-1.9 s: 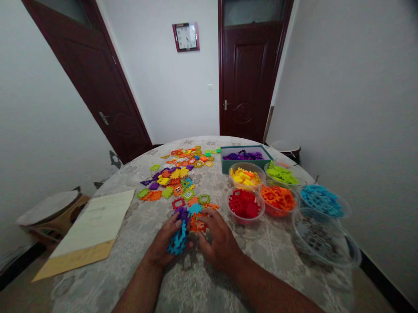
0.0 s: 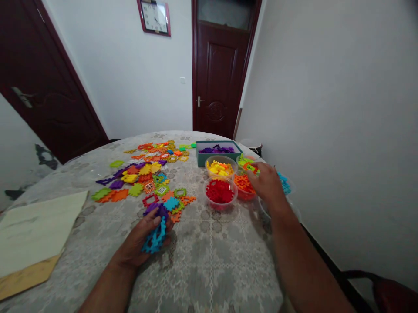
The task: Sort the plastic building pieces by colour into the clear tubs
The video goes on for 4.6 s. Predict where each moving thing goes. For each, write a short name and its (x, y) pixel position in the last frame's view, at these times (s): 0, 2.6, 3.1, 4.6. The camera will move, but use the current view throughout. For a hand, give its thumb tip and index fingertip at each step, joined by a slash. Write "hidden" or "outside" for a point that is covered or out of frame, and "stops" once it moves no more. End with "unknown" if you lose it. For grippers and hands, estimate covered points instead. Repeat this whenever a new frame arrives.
blue square frame piece: (154, 239) (150, 241) (165, 233) (162, 233)
left hand: (165, 218)/(166, 213) (162, 220)/(162, 211) (170, 213)/(166, 205) (168, 210)/(168, 205)
right hand: (250, 170)/(250, 165) (250, 168)/(245, 170) (178, 220)/(176, 218) (247, 181)/(246, 181)

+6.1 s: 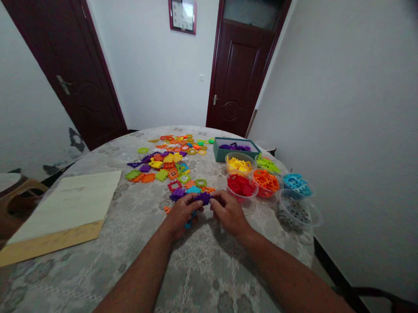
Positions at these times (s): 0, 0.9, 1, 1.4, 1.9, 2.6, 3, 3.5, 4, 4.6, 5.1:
blue square frame piece: (189, 223) (179, 206) (178, 207) (179, 208) (247, 175) hidden hidden hidden hidden hidden hidden
small purple block piece: hidden (179, 193) (178, 194) (179, 193) (184, 189) (188, 189) (188, 189) (197, 194) (205, 207) hidden hidden
left hand: (204, 202)/(204, 199) (174, 186)/(178, 187) (171, 186)/(177, 187) (173, 186)/(178, 186) (186, 192)/(184, 181) (189, 192)/(188, 183) (188, 192)/(187, 183) (197, 196)/(194, 185) (202, 204)/(201, 202) (159, 190)/(158, 187) (194, 211)/(178, 191)
right hand: (211, 201)/(208, 200) (208, 175)/(205, 174) (193, 200)/(189, 197) (183, 219)/(177, 213) (246, 183)/(244, 180) (316, 178)/(315, 181) (312, 177)/(313, 187) (301, 181)/(298, 180) (203, 213)/(198, 206) (237, 139)/(237, 133) (198, 188)/(199, 181)

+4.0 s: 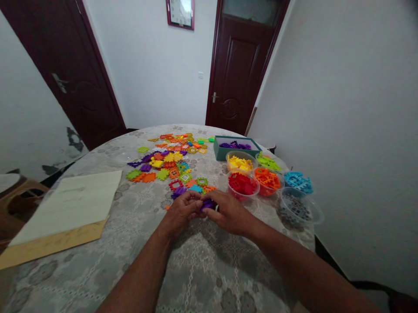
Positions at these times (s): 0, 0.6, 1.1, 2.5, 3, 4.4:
solid blue square piece: (195, 189) (195, 189) (195, 189) (188, 201) (187, 196) (169, 187)
green square frame piece: (202, 182) (202, 182) hidden (192, 189) (195, 186) (200, 180)
bunch of purple pieces: (178, 193) (178, 193) (182, 199) hidden hidden (172, 201)
left hand: (205, 202)/(203, 200) (161, 189)/(159, 186) (196, 209)/(180, 189) (191, 208)/(189, 191) (183, 204)/(185, 186) (177, 185)/(167, 179)
right hand: (205, 211)/(200, 204) (238, 137)/(239, 131) (200, 186)/(200, 179) (194, 192)/(187, 191) (197, 189)/(192, 186) (201, 183)/(203, 174)

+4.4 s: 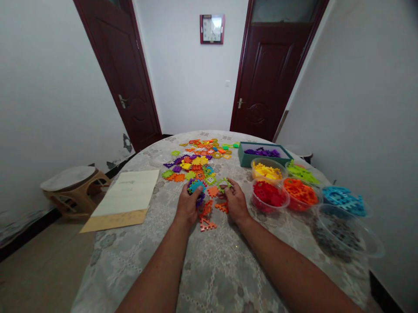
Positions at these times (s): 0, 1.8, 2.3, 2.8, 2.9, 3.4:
solid blue square piece: (197, 187) (208, 189) (212, 193) (217, 191) (223, 193) (340, 185)
bunch of purple pieces: (199, 200) (207, 205) (208, 210) (206, 205) stops
left hand: (204, 186)/(195, 180) (212, 191)/(207, 182) (217, 193)/(211, 184) (211, 185)/(209, 182) (209, 185)/(207, 182) (213, 186)/(209, 182)
right hand: (225, 187)/(227, 178) (313, 164)/(308, 158) (221, 200)/(214, 186) (223, 195)/(221, 187) (230, 195)/(228, 187) (351, 186)/(346, 179)

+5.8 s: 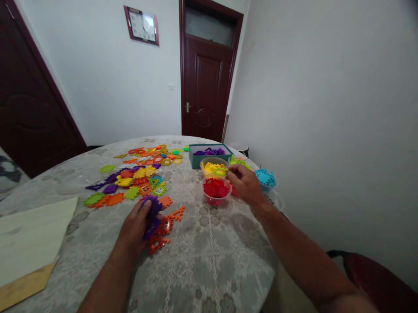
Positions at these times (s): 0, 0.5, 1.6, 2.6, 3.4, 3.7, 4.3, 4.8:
purple square piece: (153, 205) (154, 205) (160, 207) (198, 145) hidden hidden hidden hidden
purple square piece: hidden hidden hidden (158, 209) (176, 198) (198, 149) hidden hidden
bunch of purple pieces: (152, 226) (153, 225) (152, 235) (145, 239) (144, 236) (145, 234) (137, 235) (148, 219)
left hand: (155, 201)/(155, 199) (155, 203)/(156, 200) (166, 210)/(165, 204) (159, 204)/(163, 207) (150, 201)/(160, 211) (142, 201)/(156, 210) (133, 203)/(153, 207) (133, 203)/(154, 206)
right hand: (228, 174)/(225, 172) (247, 160)/(245, 160) (191, 204)/(184, 195) (202, 150)/(200, 148) (178, 197)/(175, 192) (199, 152)/(199, 145) (153, 239)/(145, 239) (166, 217)/(161, 217)

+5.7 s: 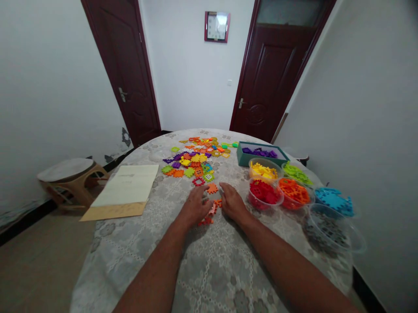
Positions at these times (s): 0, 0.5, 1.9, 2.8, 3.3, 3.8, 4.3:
bunch of orange pieces: (214, 205) (215, 204) (216, 192) (211, 195) (192, 189) (200, 184) (201, 187)
orange triangle piece: (206, 221) (206, 221) (206, 221) (206, 221) (201, 213) (198, 208) (288, 181)
left hand: (213, 204)/(212, 190) (220, 215)/(209, 191) (210, 198)/(212, 188) (204, 200)/(213, 190) (196, 189)/(190, 178) (199, 187)/(195, 175) (203, 189)/(201, 177)
right hand: (222, 196)/(216, 185) (215, 192)/(210, 186) (216, 191)/(212, 188) (217, 191)/(214, 188) (201, 218)/(203, 211) (205, 209)/(205, 208) (290, 180)/(287, 178)

